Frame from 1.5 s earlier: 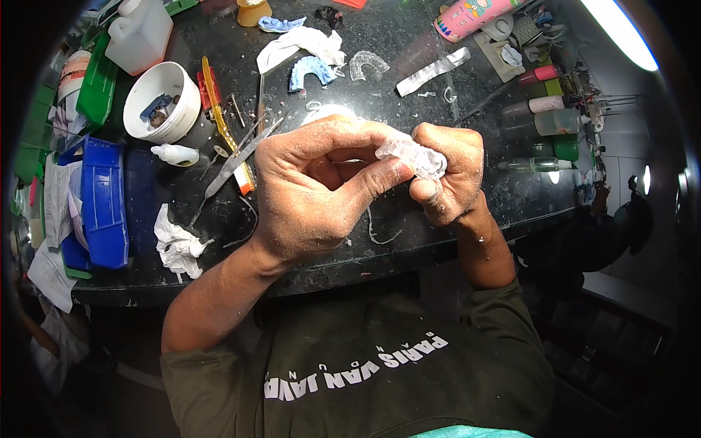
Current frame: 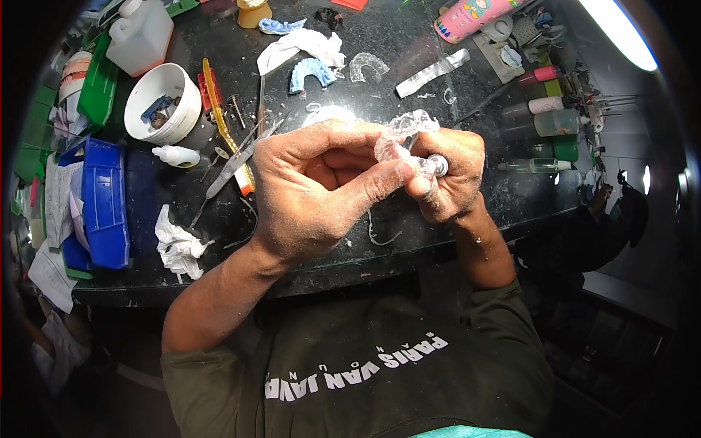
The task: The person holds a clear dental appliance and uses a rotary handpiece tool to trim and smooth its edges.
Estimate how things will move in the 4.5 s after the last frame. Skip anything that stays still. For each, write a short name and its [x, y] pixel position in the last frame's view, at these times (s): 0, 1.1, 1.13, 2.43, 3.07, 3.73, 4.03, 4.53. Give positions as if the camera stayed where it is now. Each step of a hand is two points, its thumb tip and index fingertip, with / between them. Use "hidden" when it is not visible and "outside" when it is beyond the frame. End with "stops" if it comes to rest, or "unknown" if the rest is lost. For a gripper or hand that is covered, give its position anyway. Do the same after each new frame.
clear dental appliance: [403, 138] [411, 155] [411, 155] [394, 153] [348, 141] [379, 168] [368, 156] [394, 150]
rotary handpiece tool: [436, 165] [438, 171] [438, 171] [450, 166] [443, 162] [424, 174] [435, 161] [439, 160]
left hand: [395, 173]/[394, 141] [400, 179]/[402, 143] [399, 179]/[403, 144] [387, 161]/[390, 131] [347, 128]/[346, 100] [361, 150]/[376, 138] [358, 148]/[362, 128] [373, 159]/[376, 146]
right hand: [390, 185]/[426, 171] [391, 199]/[420, 174] [391, 198]/[421, 174] [394, 181]/[429, 165] [400, 150]/[417, 148] [395, 162]/[398, 149] [411, 153]/[413, 141] [403, 158]/[404, 142]

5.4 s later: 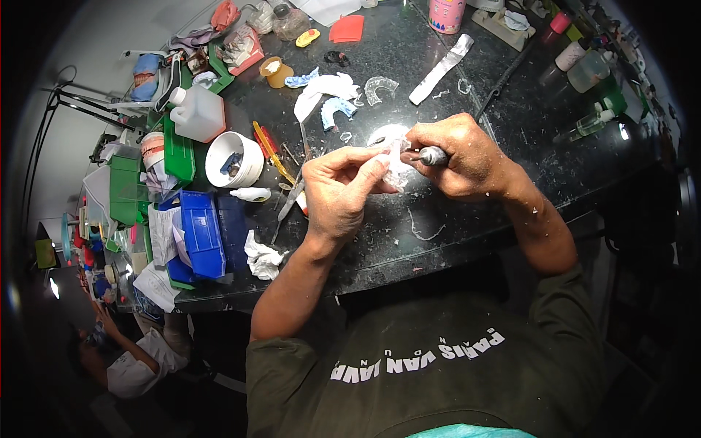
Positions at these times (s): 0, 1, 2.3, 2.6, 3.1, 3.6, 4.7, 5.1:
clear dental appliance: [394, 162] [387, 159] [410, 193] [410, 204] [407, 210] [402, 212] [413, 198] [411, 196]
rotary handpiece tool: [432, 157] [462, 126] [438, 147] [435, 157] [439, 162] [445, 167] [437, 159] [441, 163]
left hand: [382, 161]/[387, 150] [380, 154]/[381, 153] [397, 179]/[403, 163] [400, 187]/[404, 169] [400, 189]/[406, 173] [403, 193]/[410, 174] [403, 188]/[420, 179] [401, 186]/[419, 178]
right hand: [410, 163]/[412, 149] [425, 144]/[435, 138] [409, 178]/[434, 155] [404, 197]/[430, 162] [408, 195]/[437, 168] [414, 192]/[440, 170] [409, 197]/[439, 162] [407, 194]/[445, 167]

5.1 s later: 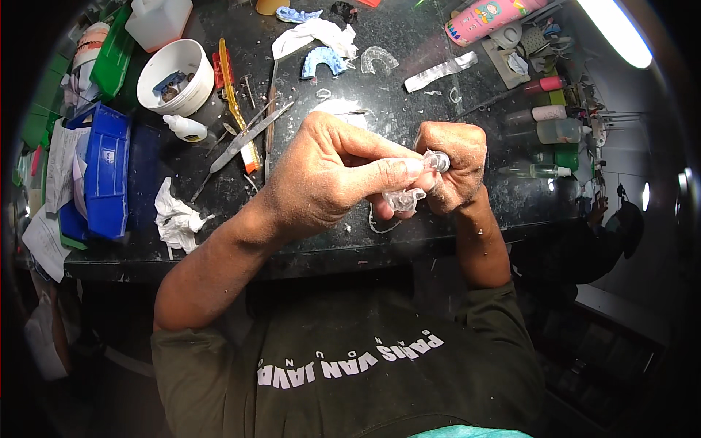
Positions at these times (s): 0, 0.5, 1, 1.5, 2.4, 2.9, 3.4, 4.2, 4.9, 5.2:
clear dental appliance: [414, 186] [415, 187] [413, 184] [403, 165] [404, 141] [422, 159] [430, 163] [432, 162] [433, 158] [435, 166]
rotary handpiece tool: [439, 161] [440, 153] [436, 161] [468, 168] [440, 131] [427, 133] [427, 137] [432, 142] [437, 147] [432, 139]
left hand: [413, 173]/[423, 169] [413, 173]/[424, 169] [413, 166]/[424, 168] [402, 144]/[408, 132] [391, 137]/[395, 101] [394, 144]/[404, 118] [397, 149]/[407, 122] [399, 149]/[411, 116] [394, 144]/[405, 115] [403, 147]/[411, 128]
right hand: [400, 181]/[433, 165] [401, 190]/[429, 157] [403, 176]/[430, 162] [412, 144]/[426, 131] [420, 161]/[425, 144] [454, 191]/[418, 145] [467, 192]/[417, 151] [490, 206]/[419, 156] [487, 200]/[420, 157] [462, 185]/[422, 152]

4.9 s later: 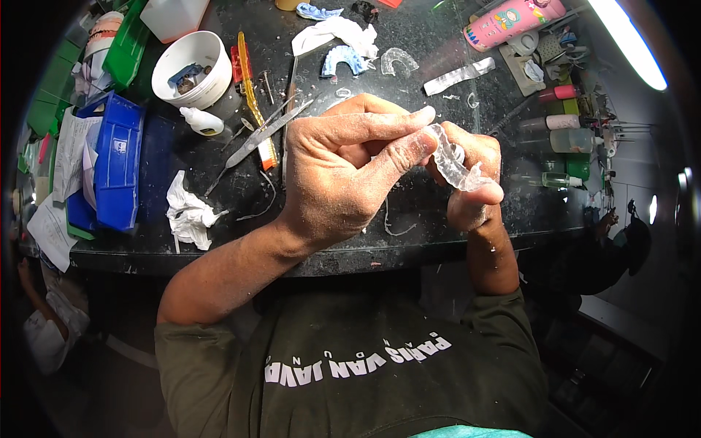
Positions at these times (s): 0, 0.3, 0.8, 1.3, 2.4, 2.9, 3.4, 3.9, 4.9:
left hand: [415, 149]/[427, 120] [424, 152]/[432, 133] [415, 151]/[426, 132] [417, 147]/[428, 125] [419, 150]/[432, 127] [414, 144]/[426, 119] [428, 154]/[437, 100] [424, 161]/[437, 101] [427, 164]/[445, 110]
right hand: [504, 209]/[437, 161] [481, 193]/[440, 157] [481, 189]/[440, 164] [503, 208]/[434, 162] [500, 211]/[434, 159] [495, 201]/[430, 156] [476, 182]/[444, 163] [469, 186]/[436, 163] [470, 206]/[433, 163]

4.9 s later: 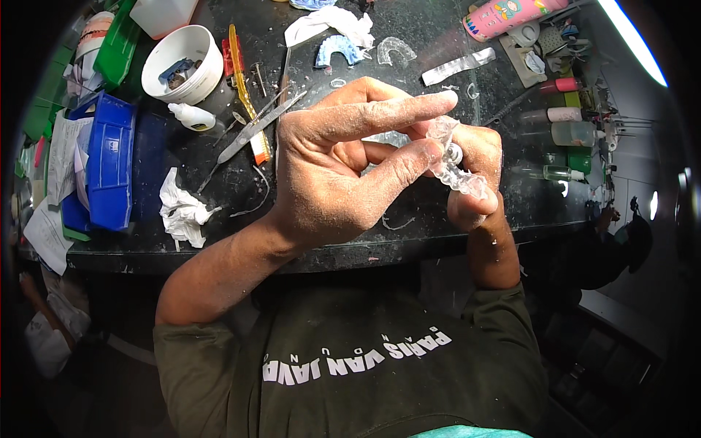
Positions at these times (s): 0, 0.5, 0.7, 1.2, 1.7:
left hand: [427, 157]/[446, 100] [423, 154]/[444, 95] [427, 158]/[448, 103] [422, 157]/[445, 105] [420, 158]/[455, 146]
right hand: [472, 202]/[433, 156] [464, 195]/[432, 158] [467, 201]/[433, 157] [469, 194]/[442, 160] [458, 229]/[418, 143]

